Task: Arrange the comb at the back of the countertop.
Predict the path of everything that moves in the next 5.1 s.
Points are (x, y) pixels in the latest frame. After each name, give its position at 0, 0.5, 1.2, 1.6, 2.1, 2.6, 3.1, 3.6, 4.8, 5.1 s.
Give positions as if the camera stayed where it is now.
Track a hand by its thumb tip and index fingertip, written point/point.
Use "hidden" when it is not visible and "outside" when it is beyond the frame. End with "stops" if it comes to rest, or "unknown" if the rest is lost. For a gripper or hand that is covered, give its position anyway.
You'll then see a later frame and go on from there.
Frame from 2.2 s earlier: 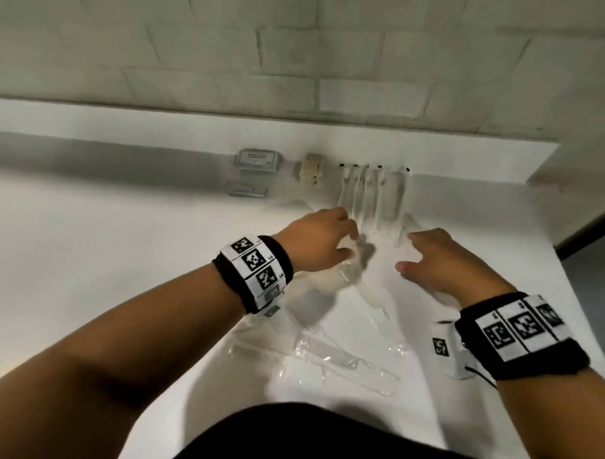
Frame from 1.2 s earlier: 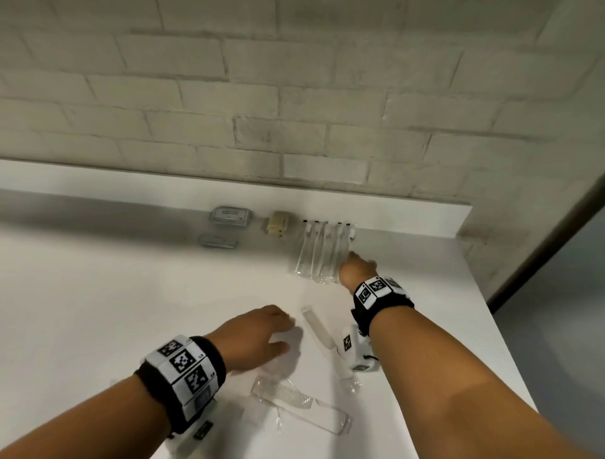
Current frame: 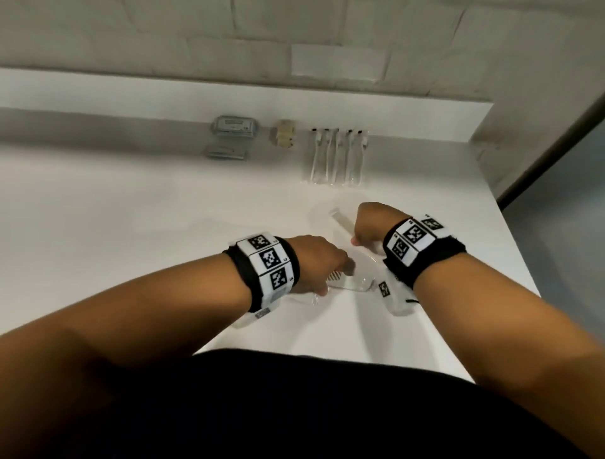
white comb in clear wrapper: (353, 230) (318, 229) (286, 248) (289, 257) (291, 269) (332, 257) (442, 226) (447, 190) (423, 177) (418, 173)
white comb in clear wrapper: (346, 282) (346, 282) (346, 282) (346, 282) (346, 282) (257, 293) (403, 200) (492, 202) stops
white comb in clear wrapper: hidden (280, 262) (268, 258) (274, 268) (275, 278) (319, 265) (431, 232) (445, 227) stops
white comb in clear wrapper: hidden (225, 240) (223, 254) (227, 252) (237, 260) (272, 280) (379, 182) (410, 192) (391, 172) (392, 162)
white comb in clear wrapper: (263, 294) (263, 294) (217, 268) (228, 262) (239, 268) (267, 286) (370, 213) (392, 220) (409, 241) (409, 241)
left hand: (329, 287)/(350, 268) (222, 244)/(210, 238) (217, 281)/(208, 255) (217, 279)/(207, 257) (224, 283)/(221, 263) (255, 304)/(263, 274) (401, 196)/(385, 189) (421, 195)/(408, 207) (388, 150)/(396, 158) (400, 187)/(389, 159)
right hand: (349, 238)/(363, 233) (320, 247)/(324, 234) (294, 279)/(299, 264) (302, 284)/(305, 263) (300, 297)/(305, 280) (328, 267)/(337, 260) (428, 217)/(434, 218) (436, 180)/(441, 182) (427, 185)/(418, 161) (421, 185)/(416, 159)

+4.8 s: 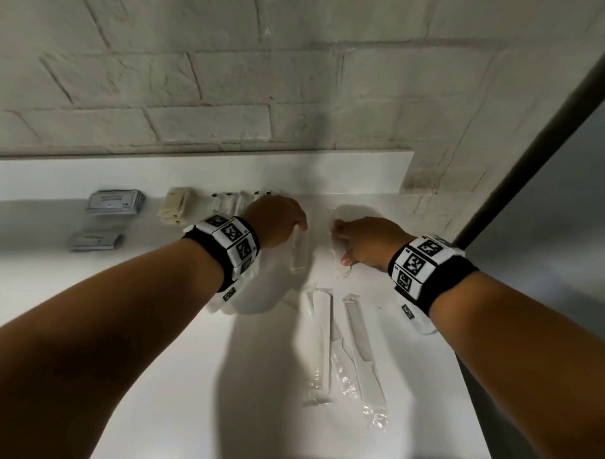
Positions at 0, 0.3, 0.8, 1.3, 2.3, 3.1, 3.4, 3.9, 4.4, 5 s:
white comb in clear wrapper: (340, 248) (335, 243) (323, 245) (317, 237) (322, 237) (325, 222) stops
white comb in clear wrapper: (364, 355) (364, 355) (364, 355) (364, 355) (364, 355) (392, 382) (368, 348) (388, 314) (374, 255) (363, 230)
white comb in clear wrapper: (300, 246) (301, 234) (298, 236) (293, 238) hidden hidden hidden hidden hidden hidden
white comb in clear wrapper: (320, 345) (320, 345) (320, 345) (316, 348) (343, 242) (353, 239) stops
left hand: (290, 221)/(305, 227) (309, 267)/(300, 226) (308, 266)/(299, 229) (302, 249)/(297, 221) (331, 267)/(321, 236) (335, 250)/(328, 224) (334, 263)/(326, 237) (349, 259)/(346, 241) (349, 262)/(342, 242) (330, 240)/(332, 224)
right hand: (343, 260)/(335, 226) (337, 260)/(334, 223) (328, 260)/(325, 225) (325, 312)/(314, 316) (355, 261)/(346, 232) (353, 330)/(365, 318) (365, 317)/(359, 313) (387, 313)/(370, 278) (374, 256)/(364, 231) (336, 275)/(348, 273)

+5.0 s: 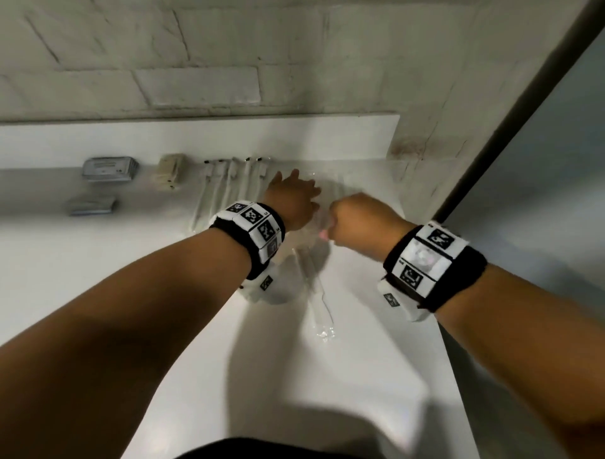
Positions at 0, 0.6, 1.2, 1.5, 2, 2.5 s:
white comb in clear wrapper: (348, 187) (348, 187) (348, 187) (348, 187) (348, 187) (333, 195)
white comb in clear wrapper: (315, 293) (324, 260) (382, 209) (386, 206) (364, 206) (368, 182)
left hand: (318, 201)/(320, 187) (306, 203)/(307, 187) (364, 220)/(357, 197) (365, 221)/(357, 196) (339, 214)/(333, 193) (316, 217)/(309, 195)
right hand: (322, 230)/(335, 229) (334, 258)/(329, 236) (380, 221)/(379, 201) (384, 222)/(382, 197) (366, 216)/(358, 190) (338, 221)/(336, 211)

